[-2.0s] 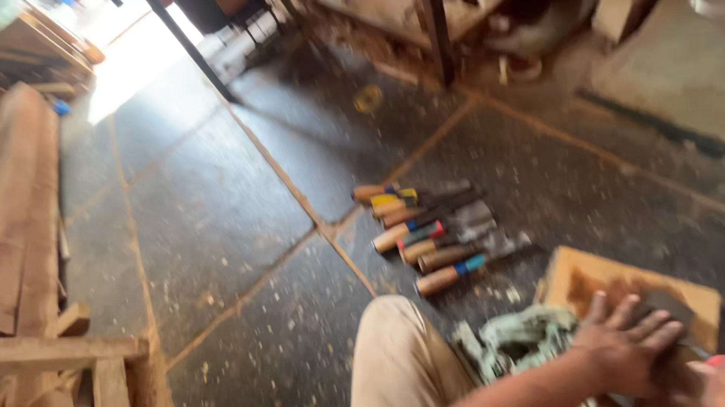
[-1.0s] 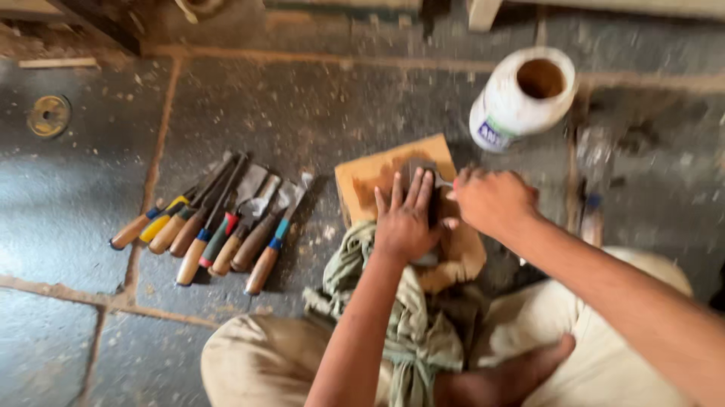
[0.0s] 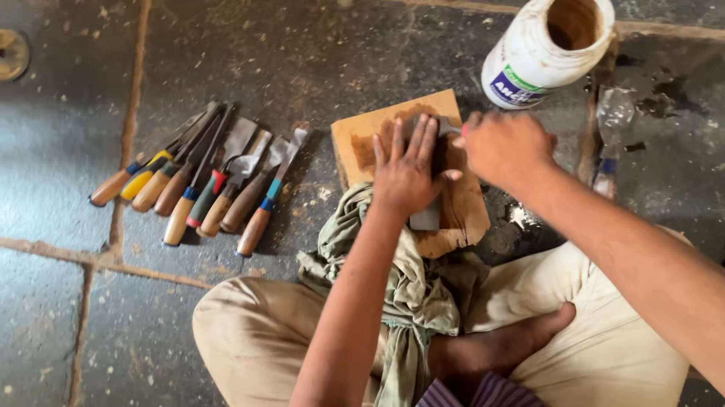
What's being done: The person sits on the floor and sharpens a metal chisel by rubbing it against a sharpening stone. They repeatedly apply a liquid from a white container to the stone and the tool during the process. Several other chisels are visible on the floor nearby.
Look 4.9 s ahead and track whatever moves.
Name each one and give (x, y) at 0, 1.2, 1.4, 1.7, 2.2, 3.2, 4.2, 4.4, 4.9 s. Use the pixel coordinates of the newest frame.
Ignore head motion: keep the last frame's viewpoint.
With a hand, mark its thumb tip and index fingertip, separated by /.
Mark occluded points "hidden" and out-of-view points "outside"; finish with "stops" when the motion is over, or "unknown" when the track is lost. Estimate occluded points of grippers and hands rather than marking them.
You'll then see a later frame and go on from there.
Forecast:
chisel with red and dark handle: (481, 133) (480, 191) (478, 219) (478, 153) (478, 140) (473, 200) (475, 219) (475, 218) (472, 208)
left hand: (461, 174)/(433, 119) (451, 225)/(431, 168) (428, 247)/(432, 202) (459, 193)/(432, 137) (459, 177)/(426, 119) (447, 239)/(415, 190) (457, 255)/(425, 200) (460, 260)/(427, 201) (448, 245)/(427, 179)
right hand: (463, 141)/(489, 131) (467, 199)/(487, 184) (465, 228)/(479, 202) (459, 167)/(485, 148) (454, 146)/(482, 137) (475, 212)/(472, 186) (448, 218)/(448, 203) (448, 222)/(448, 211) (444, 202)/(452, 181)

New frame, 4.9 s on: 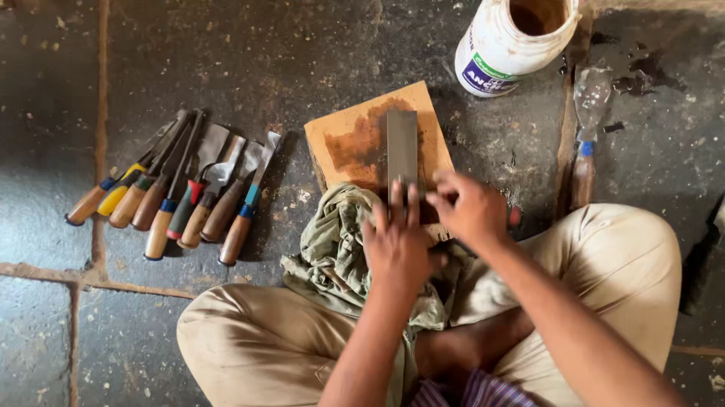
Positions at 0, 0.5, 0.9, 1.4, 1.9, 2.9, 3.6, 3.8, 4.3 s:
chisel with red and dark handle: (459, 203) (453, 193) (454, 172) (444, 210) (452, 208) (458, 149) (464, 215) (456, 142) (456, 142)
left hand: (435, 243)/(412, 174) (429, 215)/(410, 160) (398, 266)/(367, 217) (432, 248)/(410, 184) (424, 224)/(410, 174) (440, 187)/(414, 128) (447, 265)/(421, 197) (440, 183)/(411, 121) (446, 177)/(412, 122)
right hand: (430, 197)/(439, 175) (427, 184)/(453, 158) (429, 161)/(454, 145) (423, 197)/(441, 184) (427, 190)/(446, 170) (434, 132)/(456, 120) (434, 187)/(452, 169) (429, 126)/(445, 111) (429, 130)/(443, 115)

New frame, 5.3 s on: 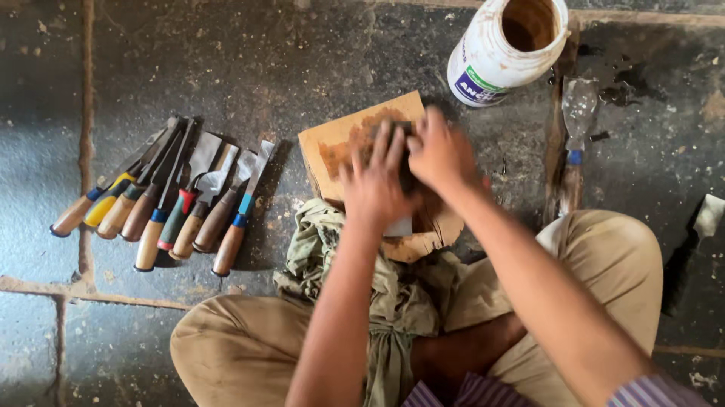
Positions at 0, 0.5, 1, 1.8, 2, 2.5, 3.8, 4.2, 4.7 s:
chisel with red and dark handle: (439, 156) (440, 183) (446, 188) (438, 150) (443, 216) (449, 243) (433, 144) (434, 153) (439, 154)
left hand: (416, 201)/(399, 129) (426, 225)/(401, 148) (428, 224)/(405, 157) (418, 185)/(396, 125) (433, 258)/(399, 196) (431, 281)/(404, 217) (419, 187)/(394, 125) (412, 189)/(388, 128) (423, 197)/(395, 133)
right hand: (411, 138)/(424, 125) (414, 162)/(427, 147) (421, 170)/(429, 157) (415, 139)/(426, 128) (417, 202)/(427, 187) (420, 224)/(428, 209) (408, 129)/(417, 119) (411, 136)/(417, 127) (416, 143)/(428, 125)

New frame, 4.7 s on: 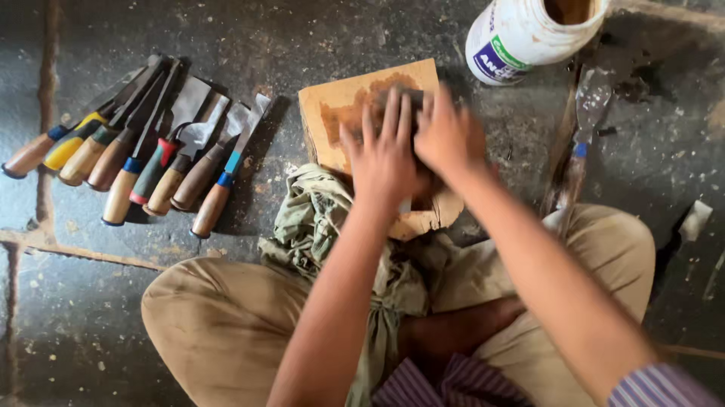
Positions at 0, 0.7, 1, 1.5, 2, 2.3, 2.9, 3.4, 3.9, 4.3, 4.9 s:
chisel with red and dark handle: (447, 130) (449, 188) (452, 128) (452, 109) (464, 206) (472, 208) (465, 192) (464, 184) (476, 164) (472, 171) (470, 146)
left hand: (426, 174)/(405, 101) (418, 216)/(407, 151) (419, 164)/(408, 98) (418, 148)/(407, 80) (430, 246)/(418, 175) (426, 269)/(438, 214) (414, 265)/(418, 212) (416, 259)/(414, 204) (418, 234)/(421, 169) (434, 227)/(420, 157) (436, 196)/(417, 130)
right hand: (424, 115)/(438, 97) (421, 169)/(429, 153) (423, 111)/(432, 98) (426, 97)/(437, 77) (445, 203)/(444, 176) (442, 203)/(445, 172) (440, 202)/(443, 170) (445, 186)/(444, 165) (438, 167)/(451, 164) (440, 180)/(454, 175) (439, 147)/(447, 149)

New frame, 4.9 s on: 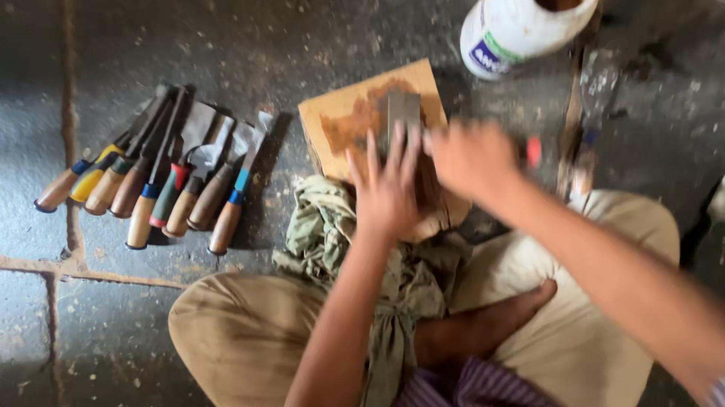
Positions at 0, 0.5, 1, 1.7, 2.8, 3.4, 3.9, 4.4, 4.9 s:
chisel with red and dark handle: (471, 144) (475, 111) (474, 109) (477, 200) (478, 220) (478, 207) (465, 224) (473, 190) (471, 139)
left hand: (440, 197)/(414, 132) (422, 165)/(410, 94) (425, 169)/(406, 97) (438, 264)/(415, 188) (438, 264)/(419, 197) (434, 277)/(420, 209) (433, 292)/(405, 217) (428, 240)/(412, 173) (443, 190)/(414, 123)
right hand: (439, 148)/(449, 149) (434, 108)/(452, 119) (438, 112)/(451, 119) (446, 203)/(458, 194) (444, 213)/(456, 200) (447, 213)/(462, 213) (432, 217)/(447, 209) (432, 187)/(450, 183) (435, 139)/(453, 144)

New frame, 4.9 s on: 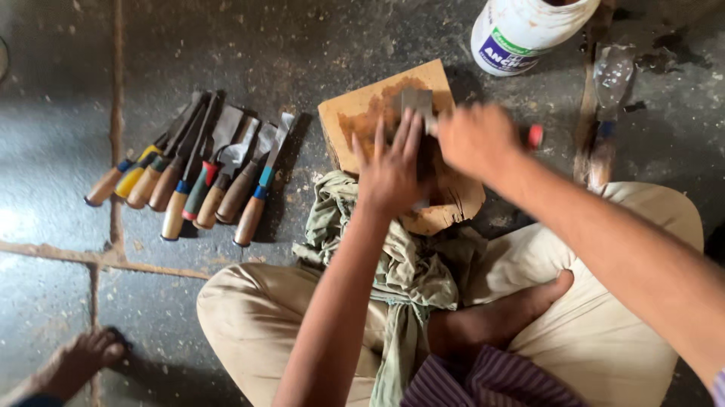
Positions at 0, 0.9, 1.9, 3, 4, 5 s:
chisel with red and dark handle: (476, 129) (470, 162) (465, 173) (463, 177) (466, 142) (462, 133)
left hand: (449, 178)/(420, 115) (442, 199)/(420, 144) (458, 203)/(423, 140) (450, 213)/(421, 138) (429, 167)/(427, 109) (440, 167)/(418, 90)
right hand: (442, 130)/(460, 136) (454, 158)/(452, 135) (454, 180)/(447, 150) (456, 187)/(447, 160) (451, 153)/(450, 126) (459, 141)/(448, 113)

